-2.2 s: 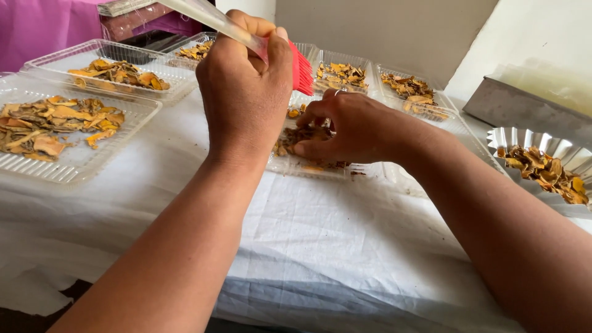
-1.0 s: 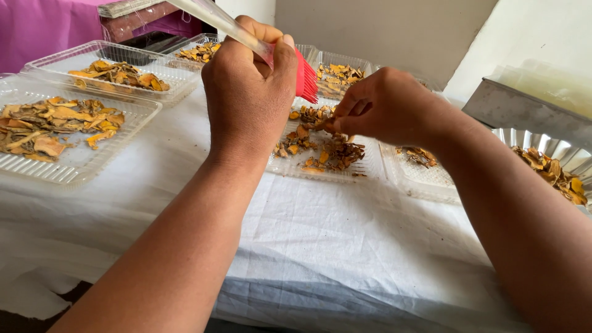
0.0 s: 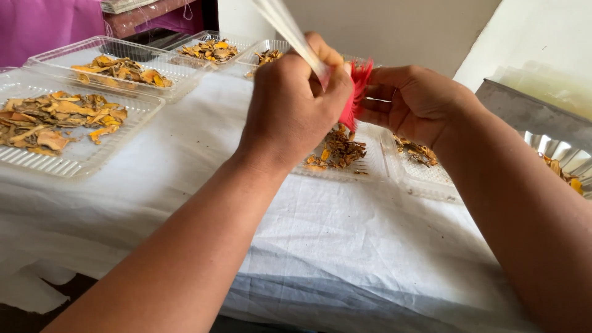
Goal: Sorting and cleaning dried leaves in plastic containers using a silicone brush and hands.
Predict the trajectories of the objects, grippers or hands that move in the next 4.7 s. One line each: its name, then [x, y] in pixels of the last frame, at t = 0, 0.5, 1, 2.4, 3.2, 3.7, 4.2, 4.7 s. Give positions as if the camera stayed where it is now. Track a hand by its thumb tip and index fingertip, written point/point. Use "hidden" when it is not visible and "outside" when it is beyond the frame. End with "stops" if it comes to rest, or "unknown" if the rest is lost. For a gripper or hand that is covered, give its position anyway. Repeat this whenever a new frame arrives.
red silicone brush with clear handle: [313, 61] [285, 54] [279, 51] [278, 51] [288, 53] [270, 44] stops
pinch of dried orange leaves: [371, 70] [397, 47] hidden hidden hidden hidden hidden hidden
pinch of dried orange leaves: hidden hidden hidden [338, 116] [361, 88] hidden hidden hidden
pinch of dried orange leaves: hidden hidden hidden hidden hidden hidden [314, 136] [328, 143]
left hand: [345, 69]/[335, 81] [310, 62]/[306, 73] [301, 56]/[302, 66] [302, 54]/[300, 64] [315, 59]/[311, 69] [298, 45]/[294, 54] [292, 43]/[287, 51] [293, 46]/[290, 54]
right hand: [360, 77]/[352, 76] [410, 47]/[407, 54] [361, 154]/[348, 108] [344, 119]/[337, 110] [364, 83]/[357, 79] [381, 91]/[385, 93] [324, 144]/[316, 142] [334, 148]/[329, 151]

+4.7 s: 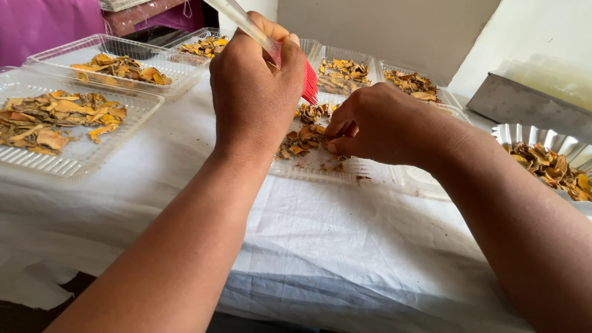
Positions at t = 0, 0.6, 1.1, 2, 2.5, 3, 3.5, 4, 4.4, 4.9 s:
red silicone brush with clear handle: [265, 43] [264, 35] [271, 42] [254, 33] [257, 36] [258, 37] [285, 51] [283, 47] [275, 47] [264, 43]
pinch of dried orange leaves: [327, 141] [347, 93] [354, 75] hidden hidden hidden hidden hidden hidden hidden
pinch of dried orange leaves: hidden hidden hidden hidden [329, 135] [332, 141] [358, 87] [354, 87] [416, 100] hidden
left hand: [290, 41]/[287, 50] [302, 26]/[299, 37] [307, 37]/[300, 51] [282, 24]/[281, 36] [284, 28]/[283, 38] [287, 31]/[284, 41] [316, 53]/[314, 64] [316, 44]/[309, 56] [296, 53]/[299, 64] [293, 43]/[289, 54]
right hand: [333, 146]/[329, 148] [355, 80]/[353, 80] [367, 64]/[359, 65] [304, 151]/[307, 149] [332, 150]/[330, 129] [347, 141]/[330, 147] [360, 89]/[353, 93] [364, 87]/[356, 92] [419, 98]/[419, 106] [337, 170]/[339, 126]

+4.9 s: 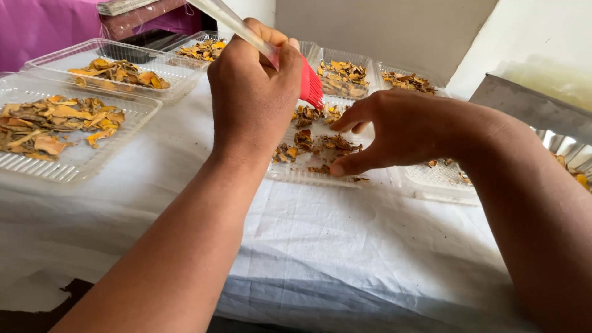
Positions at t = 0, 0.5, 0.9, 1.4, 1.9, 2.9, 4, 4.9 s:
red silicone brush with clear handle: [262, 46] [270, 49] [285, 50] [269, 44] [221, 27] [239, 34] [247, 38] [275, 53]
pinch of dried orange leaves: [340, 144] [337, 149] [360, 78] hidden hidden hidden hidden hidden
dried orange leaf piece: hidden hidden hidden hidden hidden hidden [346, 125] [360, 90]
left hand: [290, 46]/[287, 57] [295, 47]/[292, 60] [318, 49]/[313, 61] [300, 41]/[296, 55] [250, 14]/[252, 25] [266, 25]/[267, 37] [274, 31]/[273, 42] [300, 54]/[299, 64]
right hand: [336, 173]/[337, 129] [349, 143]/[336, 149] [366, 69]/[358, 68] [404, 105]/[400, 101] [297, 132]/[283, 102] [304, 160]/[307, 156] [346, 134]/[342, 128] [374, 83]/[367, 86]

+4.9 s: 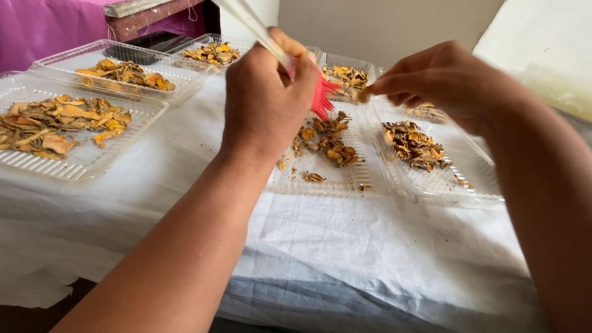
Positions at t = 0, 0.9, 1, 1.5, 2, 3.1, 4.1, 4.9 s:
red silicone brush with clear handle: [282, 57] [272, 54] [272, 55] [294, 66] [282, 56] [286, 55] [275, 50] [277, 50]
dried orange leaf piece: hidden [333, 126] [333, 127] [346, 96] [396, 94] hidden hidden hidden
left hand: [307, 59]/[305, 68] [293, 54]/[291, 65] [292, 56]/[290, 65] [315, 71]/[310, 82] [302, 56]/[301, 67] [315, 55]/[311, 61] [300, 48]/[297, 59] [302, 49]/[298, 60]
right hand: [378, 88]/[370, 91] [335, 132]/[333, 116] [340, 133]/[332, 128] [347, 98]/[341, 97] [399, 99]/[401, 103] [352, 83]/[348, 87] [328, 163]/[321, 142] [336, 158]/[323, 154]

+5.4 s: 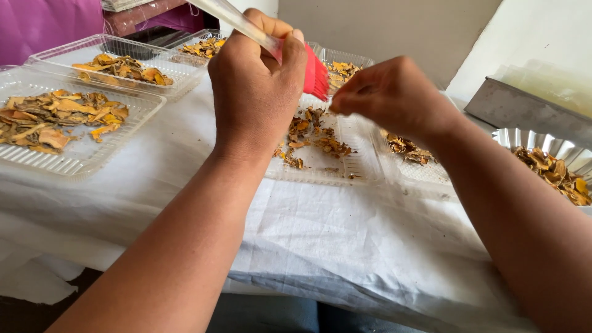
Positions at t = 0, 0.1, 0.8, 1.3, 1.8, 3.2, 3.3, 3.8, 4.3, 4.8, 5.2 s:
red silicone brush with clear handle: [266, 42] [272, 41] [272, 46] [255, 39] [257, 38] [290, 52] [290, 53] [291, 56] [272, 46] stops
pinch of dried orange leaves: [332, 109] [344, 89] [403, 120] hidden hidden hidden hidden hidden hidden hidden hidden
pinch of dried orange leaves: hidden hidden hidden [303, 121] [305, 125] [344, 93] [345, 94] [346, 97] hidden hidden hidden
pinch of dried orange leaves: hidden hidden hidden hidden hidden hidden hidden hidden [335, 143] [330, 143] [330, 116]
left hand: [295, 36]/[291, 48] [305, 34]/[301, 46] [298, 43]/[295, 55] [280, 33]/[279, 41] [279, 32]/[279, 39] [317, 51]/[311, 62] [319, 55]/[313, 64] [316, 54]/[310, 63] [296, 43]/[294, 56] [297, 42]/[293, 54] [302, 43]/[298, 54]
right hand: [334, 106]/[333, 105] [345, 82]/[344, 87] [410, 113]/[407, 112] [331, 118]/[336, 81] [305, 134]/[312, 134] [343, 84]/[343, 83] [344, 85]/[345, 85] [345, 89]/[344, 87] [400, 98]/[412, 98] [343, 146]/[328, 143] [333, 126]/[330, 119]

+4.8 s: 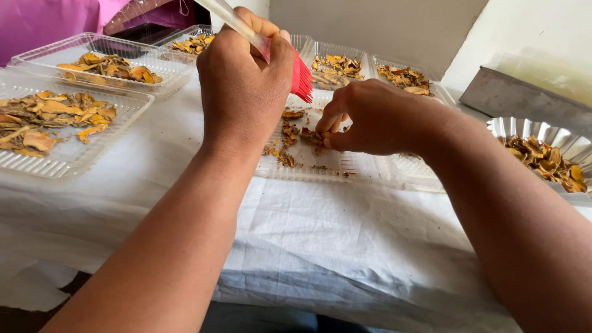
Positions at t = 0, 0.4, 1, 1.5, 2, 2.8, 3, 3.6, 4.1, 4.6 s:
red silicone brush with clear handle: [256, 41] [259, 40] [259, 40] [252, 39] [254, 40] [256, 38] [258, 45] [283, 68] [270, 54] [269, 54]
pinch of dried orange leaves: [320, 138] [320, 111] [357, 40] hidden hidden hidden hidden hidden hidden hidden
pinch of dried orange leaves: hidden hidden hidden hidden [314, 130] [376, 72] [392, 114] hidden hidden hidden
left hand: [281, 35]/[278, 47] [286, 36]/[283, 47] [288, 35]/[285, 49] [279, 35]/[276, 47] [278, 35]/[275, 46] [283, 32]/[280, 46] [278, 47]/[282, 57] [290, 74]/[288, 81] [279, 53]/[281, 68] [277, 56]/[278, 72]
right hand: [334, 140]/[319, 137] [323, 120]/[320, 114] [363, 43]/[354, 42] [311, 134]/[318, 114] [327, 124]/[315, 130] [380, 71]/[376, 63] [388, 100]/[380, 95] [371, 104]/[360, 104] [308, 148]/[318, 109] [327, 138]/[321, 129]

